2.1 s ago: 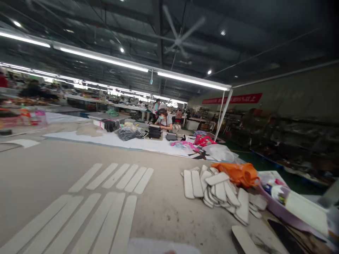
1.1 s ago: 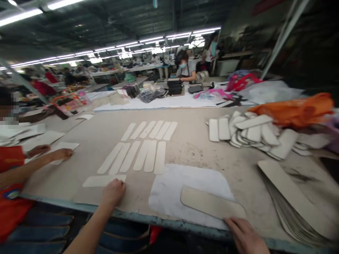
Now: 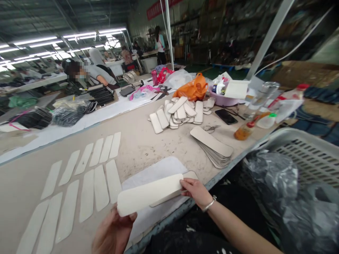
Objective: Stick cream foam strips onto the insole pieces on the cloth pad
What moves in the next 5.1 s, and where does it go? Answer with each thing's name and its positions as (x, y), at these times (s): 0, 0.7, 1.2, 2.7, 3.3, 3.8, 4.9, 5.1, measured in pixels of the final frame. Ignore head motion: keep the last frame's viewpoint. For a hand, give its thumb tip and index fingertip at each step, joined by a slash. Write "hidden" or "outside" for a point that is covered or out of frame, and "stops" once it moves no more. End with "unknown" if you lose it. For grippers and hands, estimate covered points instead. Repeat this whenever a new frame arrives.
cream foam strip: (150, 193) (171, 186) (171, 187) (172, 187) (172, 187) (172, 187) (165, 189) (165, 189)
left hand: (120, 206)/(125, 200) (151, 199)/(151, 202) (150, 199)/(149, 205) (150, 210)/(153, 203) (150, 210)/(154, 204) (151, 210)/(154, 204) (165, 205)/(164, 189) (187, 212)/(183, 188)
right hand: (181, 181)/(179, 186) (195, 177)/(196, 177) (195, 178)/(197, 177) (196, 178)/(196, 176) (196, 177)/(196, 176) (188, 181)/(191, 167) (187, 193)/(186, 176) (187, 193)/(186, 176)

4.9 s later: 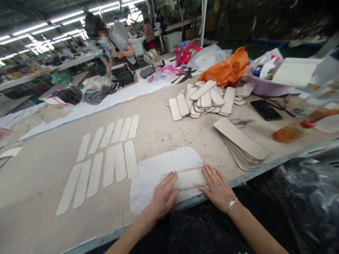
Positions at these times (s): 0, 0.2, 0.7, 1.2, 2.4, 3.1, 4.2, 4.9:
beige insole piece: (189, 186) (189, 186) (189, 186) (191, 183) (216, 97) stops
cream foam strip: (189, 179) (189, 179) (189, 179) (192, 182) (216, 96) stops
beige insole piece: (241, 138) (241, 138) (241, 138) (241, 138) hidden (192, 178) (194, 183) (194, 185)
cream foam strip: (131, 159) (131, 159) (131, 159) (131, 159) (130, 159) (136, 159) (190, 177) (193, 177)
left hand: (178, 193)/(179, 179) (201, 207)/(198, 181) (168, 197)/(170, 179) (162, 190)/(161, 176) (136, 178)/(137, 177) (133, 174)/(133, 176) (170, 180)/(166, 185) (168, 180)/(165, 179)
right hand: (201, 187)/(203, 170) (201, 187)/(203, 170) (206, 180)/(205, 166) (212, 169)/(212, 172) unknown

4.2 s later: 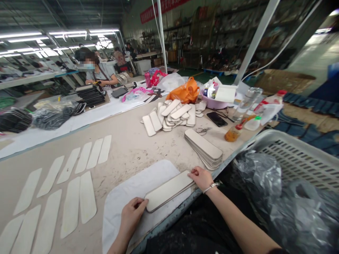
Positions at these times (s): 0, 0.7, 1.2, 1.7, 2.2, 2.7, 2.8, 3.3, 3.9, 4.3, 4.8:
cream foam strip: (169, 190) (172, 189) (171, 188) (171, 188) (170, 189) (170, 190) (170, 190) (170, 190) (171, 190) (169, 190) (175, 184)
left hand: (148, 199)/(145, 206) (147, 200)/(144, 201) (146, 209)/(149, 204) (146, 200)/(148, 198) (148, 208)/(150, 201) (150, 212)/(153, 205) (149, 212)/(153, 205) (150, 212)/(154, 205) (150, 215)/(153, 206) stops
right hand: (189, 174)/(192, 174) (190, 175)/(192, 175) (189, 175)/(192, 175) (189, 175)/(192, 175) (190, 174)/(191, 175) (190, 175)/(191, 174) (190, 175)/(191, 174) (191, 175)/(191, 172) (190, 175)/(191, 171) (191, 174)/(194, 167) (159, 219)/(156, 193)

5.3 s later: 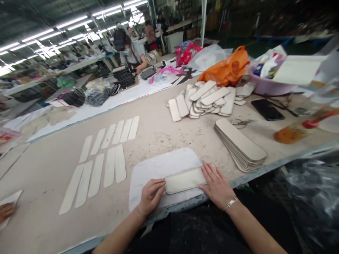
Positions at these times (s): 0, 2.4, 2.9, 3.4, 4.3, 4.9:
beige insole piece: (240, 138) (240, 138) (215, 157) (188, 178) (185, 182) (201, 187)
cream foam strip: (120, 163) (120, 163) (120, 163) (120, 163) (134, 169) (180, 186)
right hand: (199, 184)/(202, 167) (242, 155)/(245, 143) unknown

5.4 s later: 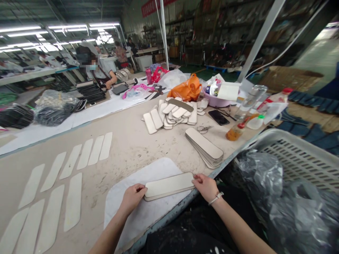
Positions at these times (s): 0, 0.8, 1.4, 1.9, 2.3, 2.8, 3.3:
beige insole piece: (171, 193) (162, 194) (166, 192) (168, 191) (169, 192) (169, 193) (172, 185)
left hand: (145, 188)/(146, 193) (143, 196)/(143, 190) (147, 203)/(150, 200) stops
right hand: (194, 180)/(193, 178) (193, 180)/(195, 176) (193, 180)/(194, 175) (195, 181)/(194, 175) (194, 181)/(194, 175) (194, 181)/(196, 175) (157, 215)/(153, 191)

